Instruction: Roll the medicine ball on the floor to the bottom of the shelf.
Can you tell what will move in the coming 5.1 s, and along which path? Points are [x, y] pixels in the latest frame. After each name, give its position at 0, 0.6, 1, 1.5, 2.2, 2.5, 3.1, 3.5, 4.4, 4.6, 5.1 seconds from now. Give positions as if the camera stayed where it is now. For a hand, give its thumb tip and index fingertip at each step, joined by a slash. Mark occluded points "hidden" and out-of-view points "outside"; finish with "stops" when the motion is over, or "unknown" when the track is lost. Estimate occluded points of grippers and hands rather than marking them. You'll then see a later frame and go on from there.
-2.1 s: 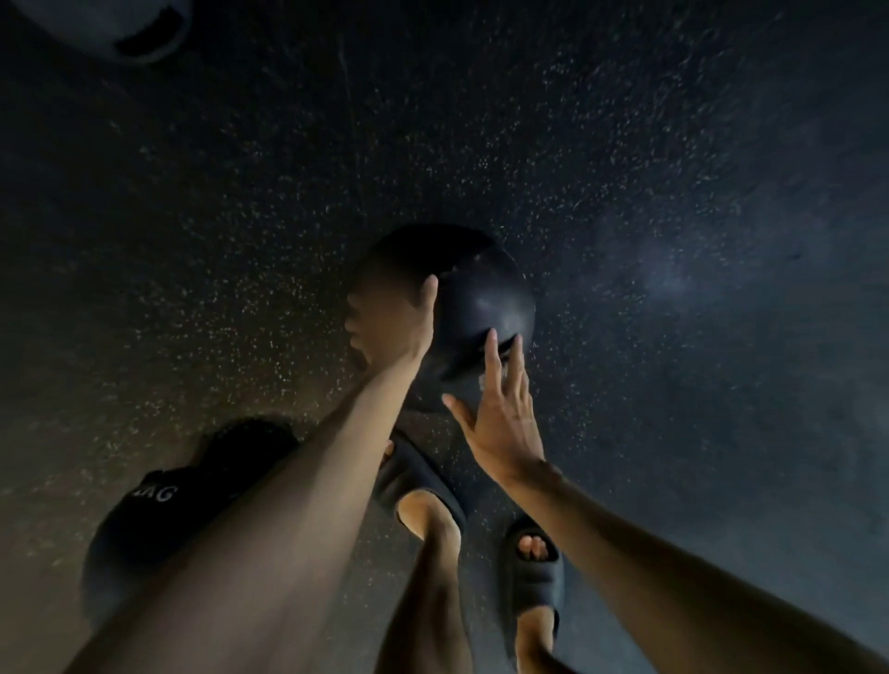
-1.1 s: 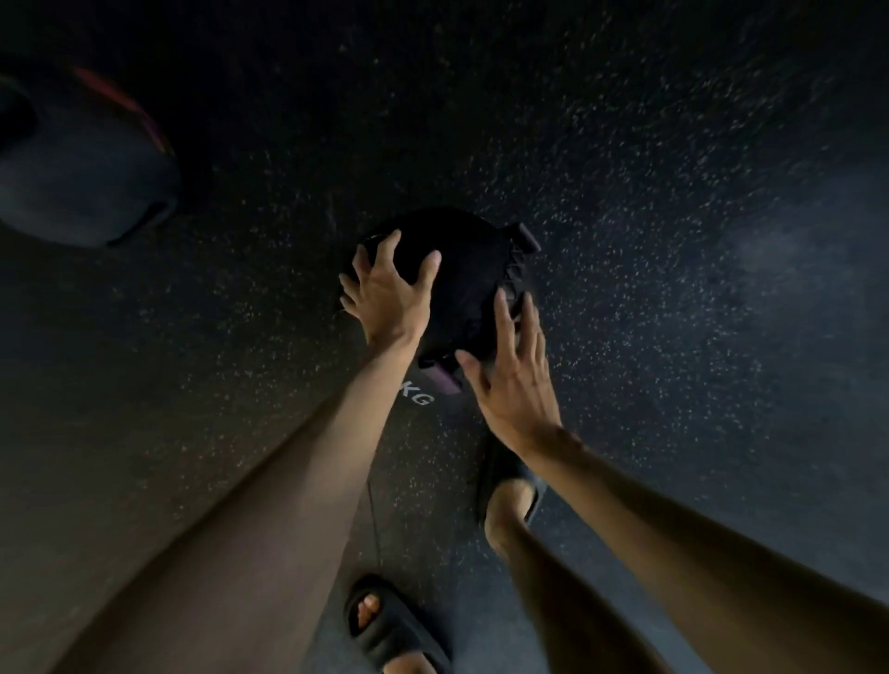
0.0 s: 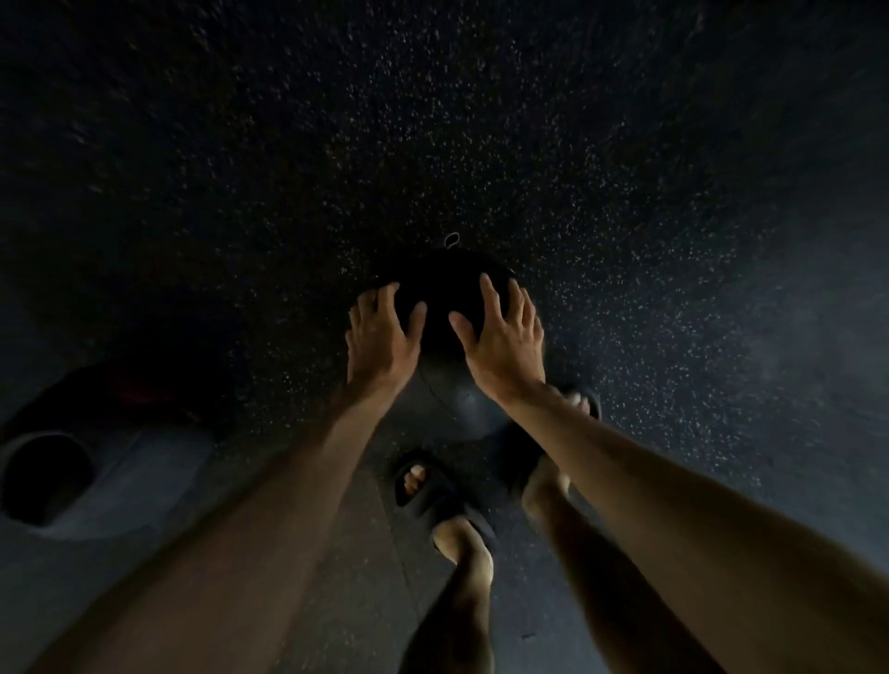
black 2KG medicine ball with purple tag: [447, 345] [446, 236] [418, 160] [405, 80] outside outside outside outside stops
left hand: [426, 310]/[394, 281] [437, 154]/[398, 133] [409, 61]/[375, 52] outside outside outside outside outside unknown
right hand: [457, 304]/[488, 271] [468, 139]/[482, 127] [414, 65]/[435, 44] outside outside outside outside outside unknown

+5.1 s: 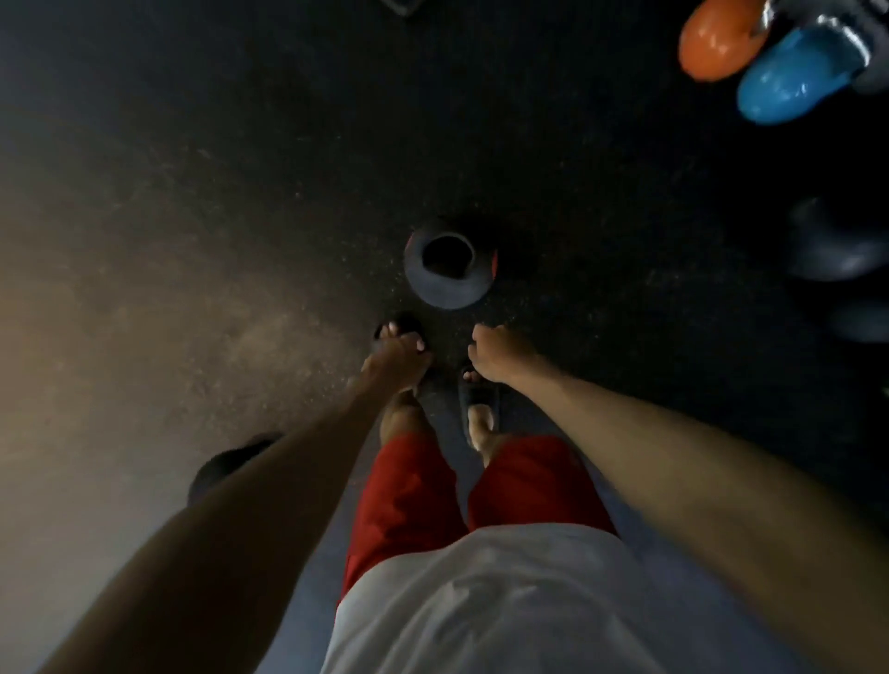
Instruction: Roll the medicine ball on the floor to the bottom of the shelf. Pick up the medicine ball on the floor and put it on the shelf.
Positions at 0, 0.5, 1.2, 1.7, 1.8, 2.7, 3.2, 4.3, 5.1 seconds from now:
grey medicine ball with handles and red markings: [450, 264] [450, 264] [459, 264] [497, 248] [507, 239] [597, 214] [612, 207] [692, 167] [748, 148]
left hand: [431, 354]/[421, 357] [414, 274]/[411, 273] [427, 260]/[427, 232] [486, 235]/[479, 200] [510, 224]/[502, 189] [627, 181]/[627, 166] [623, 205]/[616, 161] [721, 138]/[717, 109] [777, 122]/[792, 92]
right hand: [473, 343]/[480, 339] [441, 288]/[461, 275] [468, 261]/[498, 269] [531, 225]/[545, 236] [532, 220]/[552, 228] [613, 212]/[639, 219] [632, 216]/[662, 213] [731, 150]/[748, 172] [788, 160]/[798, 167]

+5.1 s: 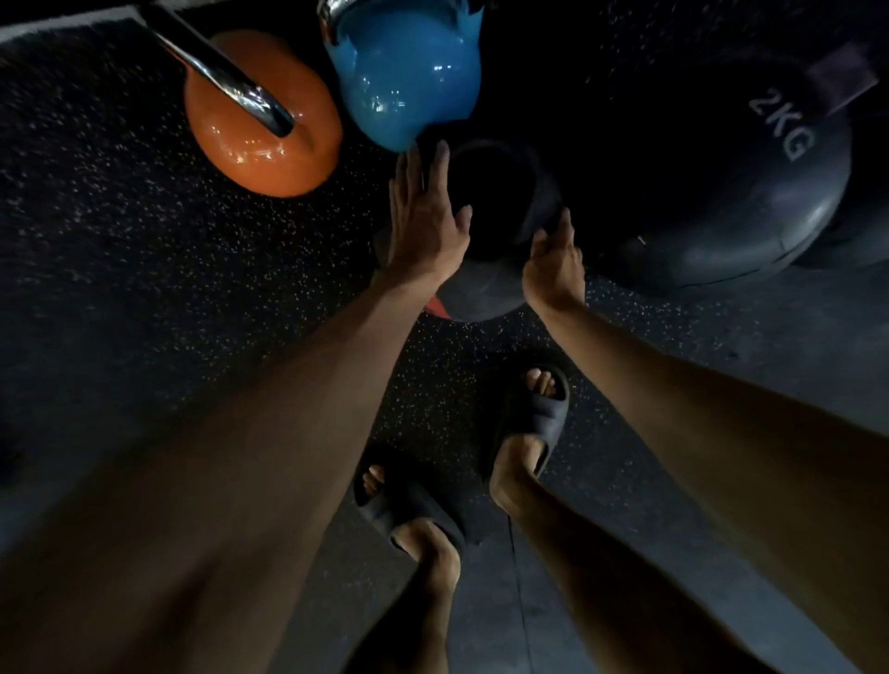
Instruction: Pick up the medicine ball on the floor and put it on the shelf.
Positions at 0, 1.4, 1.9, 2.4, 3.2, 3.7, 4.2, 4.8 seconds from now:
grey medicine ball with handles and red markings: [472, 227] [452, 326] stops
left hand: [464, 208]/[431, 148] outside outside outside outside unknown

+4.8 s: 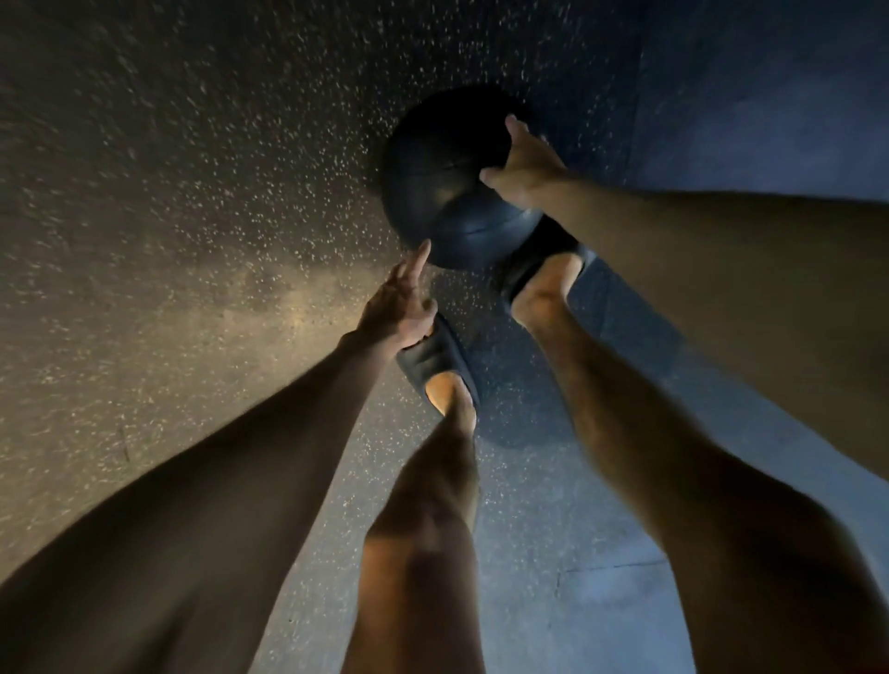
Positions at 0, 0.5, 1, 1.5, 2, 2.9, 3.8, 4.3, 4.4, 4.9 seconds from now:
black 2KG medicine ball with red stitching: [465, 178] [462, 65] outside outside outside outside outside outside outside outside
left hand: [436, 291]/[428, 230] [455, 102]/[453, 9] outside outside outside outside outside outside outside unknown
right hand: [482, 164]/[513, 110] [502, 134]/[519, 65] outside outside outside outside outside outside outside unknown

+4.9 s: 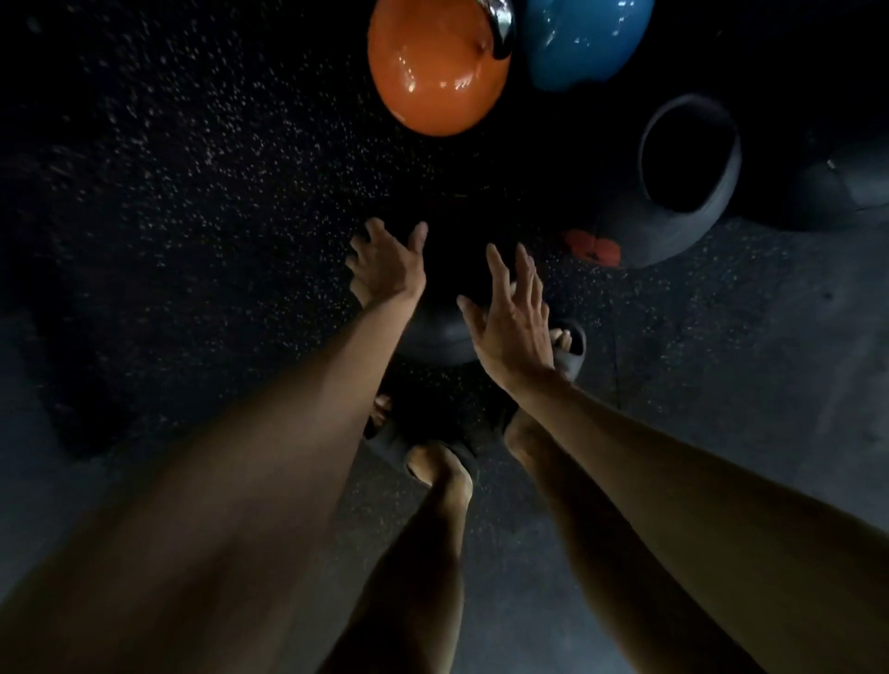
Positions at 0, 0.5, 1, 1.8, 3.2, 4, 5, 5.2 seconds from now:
black 2KG medicine ball with red stitching: [451, 281] [445, 209] [449, 215] hidden hidden hidden hidden hidden
left hand: [422, 226]/[380, 225] [393, 194]/[356, 195] [369, 165]/[362, 190] unknown
right hand: [463, 296]/[494, 249] [510, 147]/[527, 150] [520, 143]/[517, 156] unknown

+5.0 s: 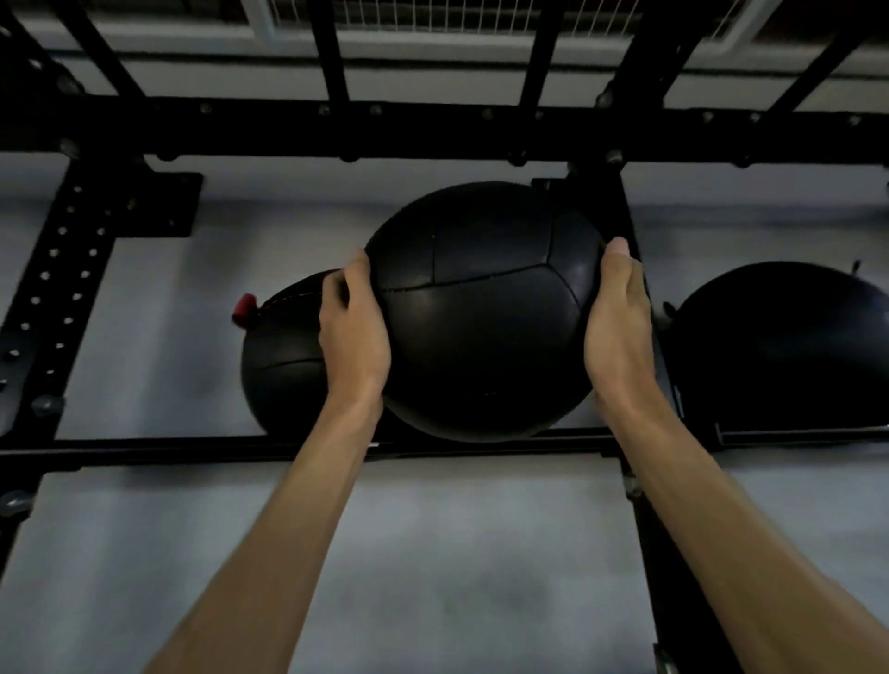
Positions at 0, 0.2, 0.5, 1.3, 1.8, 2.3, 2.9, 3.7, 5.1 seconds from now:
black 2KG medicine ball with red stitching: [486, 310] [550, 312] [570, 322] [548, 354] [541, 374] hidden hidden hidden hidden
left hand: [354, 257]/[378, 263] [435, 272]/[450, 276] [480, 291]/[487, 293] [530, 341]/[510, 306] [516, 385]/[510, 351] [557, 659]/[554, 631] outside unknown
right hand: [623, 242]/[586, 246] [682, 260]/[640, 257] [682, 288]/[657, 277] [604, 333]/[610, 312] [572, 385]/[578, 353] [619, 672]/[602, 654] outside unknown

